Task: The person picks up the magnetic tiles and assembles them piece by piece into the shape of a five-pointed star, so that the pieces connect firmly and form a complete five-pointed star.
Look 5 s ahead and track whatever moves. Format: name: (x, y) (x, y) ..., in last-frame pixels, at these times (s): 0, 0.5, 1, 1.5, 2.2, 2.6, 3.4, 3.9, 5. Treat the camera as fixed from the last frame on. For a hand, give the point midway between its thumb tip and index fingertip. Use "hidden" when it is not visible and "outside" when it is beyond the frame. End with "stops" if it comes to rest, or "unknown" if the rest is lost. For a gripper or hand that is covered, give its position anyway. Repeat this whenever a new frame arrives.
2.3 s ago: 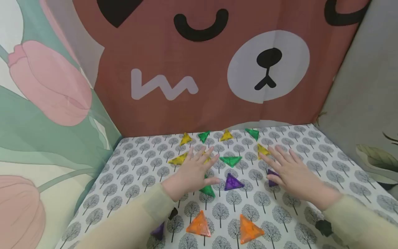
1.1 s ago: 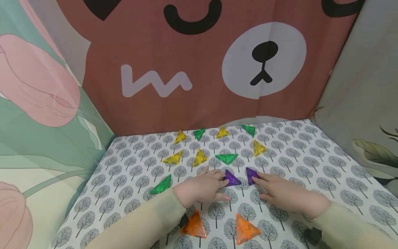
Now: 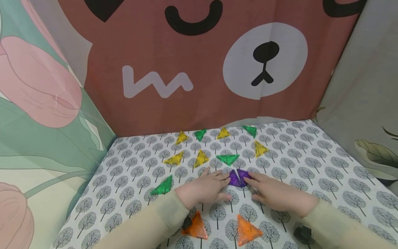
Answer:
orange triangular magnetic tile: (247, 230) (247, 230) (244, 230) (257, 204) (254, 183) (254, 183) (254, 183) hidden (254, 183)
orange triangular magnetic tile: (197, 228) (197, 228) (197, 228) (197, 228) (197, 228) (197, 228) (201, 226) (222, 217) (233, 195)
right hand: (249, 188) (252, 207) outside (262, 227) (257, 204) stops

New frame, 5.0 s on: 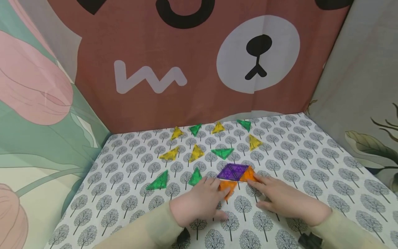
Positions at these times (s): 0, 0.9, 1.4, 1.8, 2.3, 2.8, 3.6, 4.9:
purple triangular magnetic tile: (148, 221) (148, 221) (151, 223) (179, 219) (221, 214) (249, 207) (253, 192) (254, 186)
left hand: (233, 203) (173, 213) (159, 240) (183, 238) (222, 234) (252, 225) (263, 205) (160, 194)

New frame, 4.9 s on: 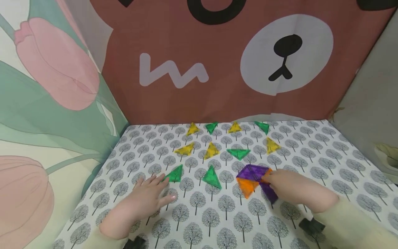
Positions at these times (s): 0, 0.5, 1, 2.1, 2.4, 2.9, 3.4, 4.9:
green triangular magnetic tile: (175, 174) (176, 172) (179, 172) (192, 175) (192, 175) (192, 175) (194, 171) (194, 171)
green triangular magnetic tile: (211, 178) (210, 174) (209, 175) (204, 175) stops
yellow triangular magnetic tile: (186, 150) (186, 150) (186, 150) (186, 150) (186, 150) (186, 150) (188, 149) (201, 151)
left hand: (174, 187) (185, 183) (188, 184) (192, 180) (192, 180) (192, 176) (190, 152) (200, 153)

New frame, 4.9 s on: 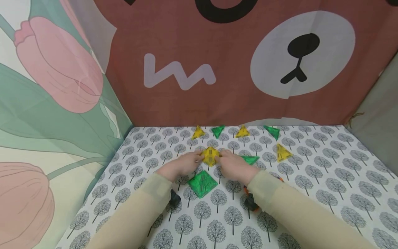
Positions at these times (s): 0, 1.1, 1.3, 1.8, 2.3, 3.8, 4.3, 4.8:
yellow triangular magnetic tile: (282, 153) (282, 153) (282, 153) (275, 154) (267, 155) hidden (267, 156) hidden
left hand: (205, 158) (242, 162) (250, 167) (249, 173) (248, 170) unknown

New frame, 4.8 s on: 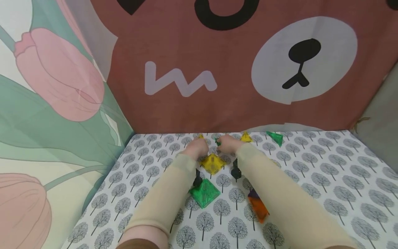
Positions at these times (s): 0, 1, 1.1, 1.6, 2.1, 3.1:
right hand: (219, 147) (229, 148) (230, 149) (222, 144) stops

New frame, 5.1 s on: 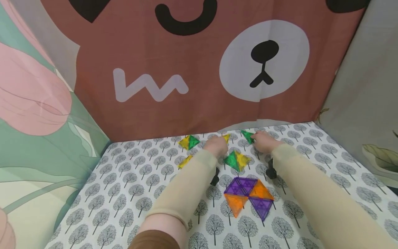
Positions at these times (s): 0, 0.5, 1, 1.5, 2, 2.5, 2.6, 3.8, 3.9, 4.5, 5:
green triangular magnetic tile: (248, 136) (243, 137) (241, 137) (239, 137) (234, 138) stops
left hand: (224, 151) (225, 145) (224, 151) (223, 150) (224, 143) (223, 143) (224, 141) (222, 184) (222, 185) stops
right hand: (255, 139) (250, 142) (248, 143) (246, 144) (240, 143) (242, 145) (245, 142) (285, 195) (284, 196) (284, 195) (282, 194)

